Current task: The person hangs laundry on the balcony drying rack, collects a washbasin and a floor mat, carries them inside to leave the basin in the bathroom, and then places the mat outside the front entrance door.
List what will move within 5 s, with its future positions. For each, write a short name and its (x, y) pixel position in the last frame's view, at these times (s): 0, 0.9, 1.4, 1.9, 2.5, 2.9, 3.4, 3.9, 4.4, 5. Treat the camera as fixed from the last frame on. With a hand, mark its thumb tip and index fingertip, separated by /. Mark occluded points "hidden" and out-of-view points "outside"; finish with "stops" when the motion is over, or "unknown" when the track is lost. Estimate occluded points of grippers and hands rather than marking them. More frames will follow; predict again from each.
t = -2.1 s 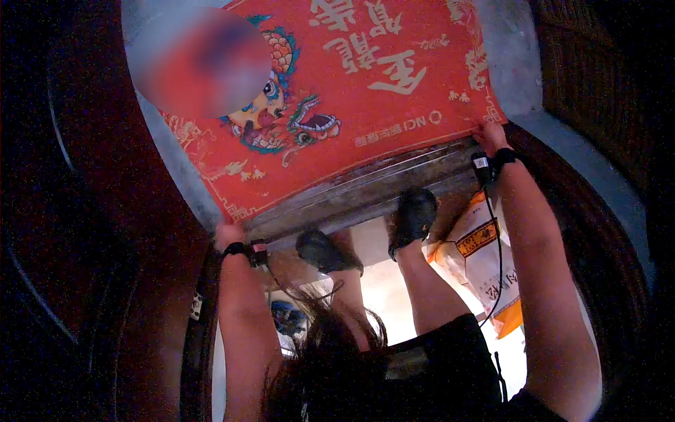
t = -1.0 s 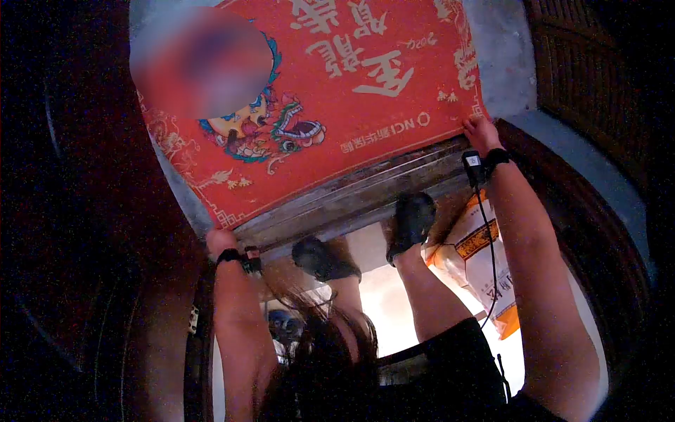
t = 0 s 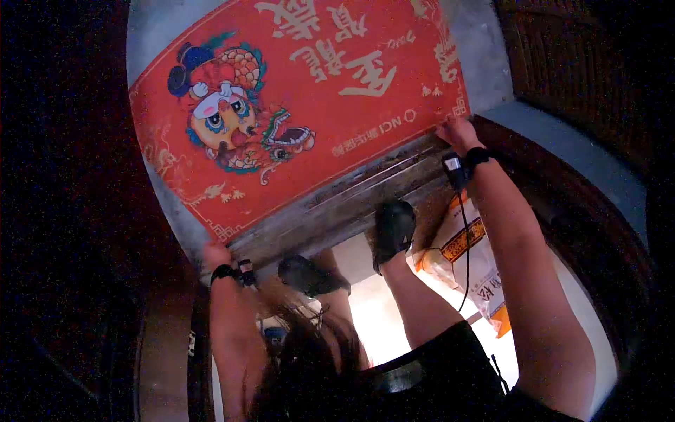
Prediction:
red dragon floor mat: (295, 93) (305, 100) (309, 95) (387, 99) stops
left hand: (220, 237)/(215, 240) (217, 238)/(213, 242) (220, 246)/(213, 246) (241, 319)/(235, 309) unknown
right hand: (447, 110)/(440, 109) (436, 119)/(441, 122) (436, 114)/(438, 106) (470, 263)/(470, 245) (523, 378)/(522, 375) (549, 398)/(547, 397) (562, 393)/(558, 391) outside outside outside

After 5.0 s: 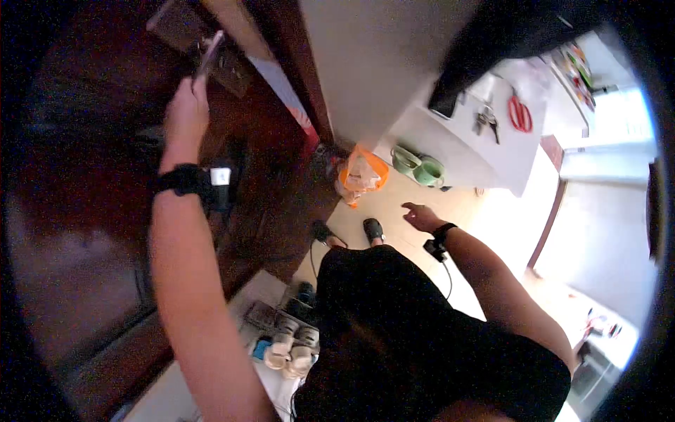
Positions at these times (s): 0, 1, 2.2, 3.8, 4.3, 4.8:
dark red entrance door: (137, 200) (142, 165) (76, 172) hidden hidden (81, 194)
orange and white plastic bag: (362, 175) (348, 174) (222, 108) hidden (136, 165) (136, 165)
left hand: (201, 74)/(195, 82) (113, 88)/(111, 99) (91, 142)/(91, 147) unknown
right hand: (405, 215)/(403, 203) (322, 183)/(327, 185) (196, 105)/(200, 105) unknown

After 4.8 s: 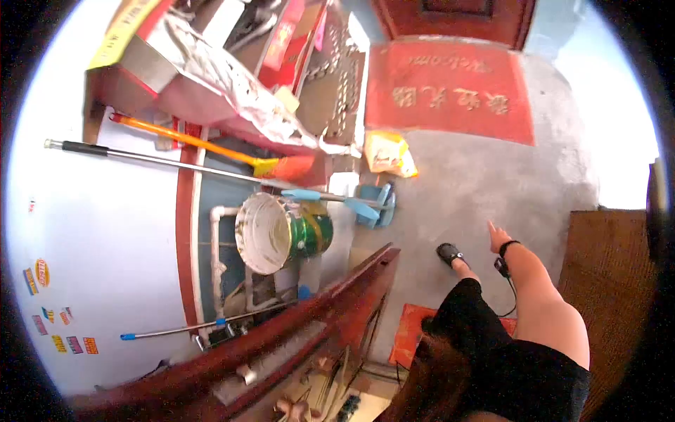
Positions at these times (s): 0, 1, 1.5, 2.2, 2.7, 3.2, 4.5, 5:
dark red entrance door: (295, 353) hidden hidden outside outside hidden outside hidden

